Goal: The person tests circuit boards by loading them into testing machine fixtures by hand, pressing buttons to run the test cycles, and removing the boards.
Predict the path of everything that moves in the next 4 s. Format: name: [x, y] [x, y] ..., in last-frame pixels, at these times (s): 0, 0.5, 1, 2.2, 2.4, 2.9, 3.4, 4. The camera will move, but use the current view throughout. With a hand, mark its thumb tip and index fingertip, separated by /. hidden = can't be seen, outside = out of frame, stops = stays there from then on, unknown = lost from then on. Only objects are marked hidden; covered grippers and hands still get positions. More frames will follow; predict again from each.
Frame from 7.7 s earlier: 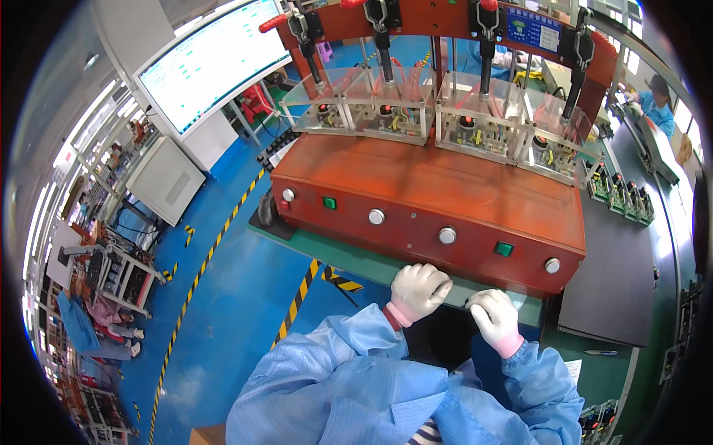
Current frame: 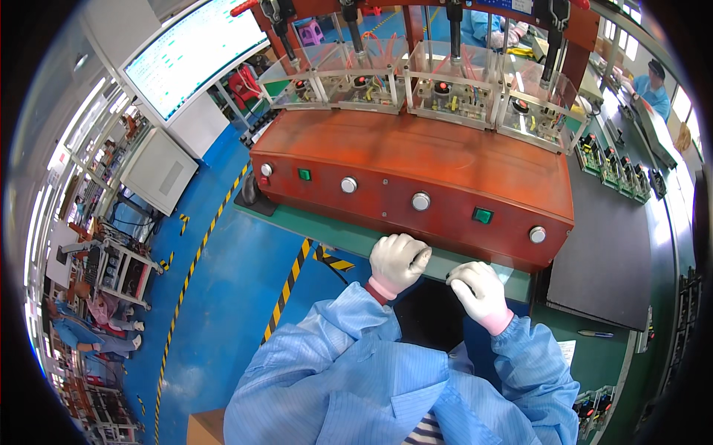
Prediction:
green circuit board with metal frame: [646, 330] [646, 330] [646, 330] [646, 330] [646, 330] [634, 346] [652, 289] [603, 269]
left hand: [429, 249]/[421, 249] [429, 249]/[422, 250] [428, 250]/[421, 250] [408, 243]/[406, 242] [407, 240]/[405, 239] [414, 247]/[411, 247] stops

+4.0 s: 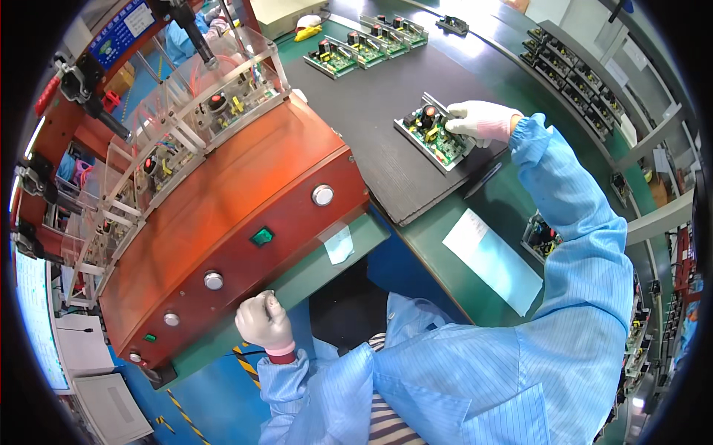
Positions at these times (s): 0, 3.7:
green circuit board with metal frame: [436, 133] [380, 86]
left hand: [270, 293]/[269, 294] [278, 281]/[275, 285]
right hand: [450, 124]/[458, 130] [334, 269]/[325, 270]

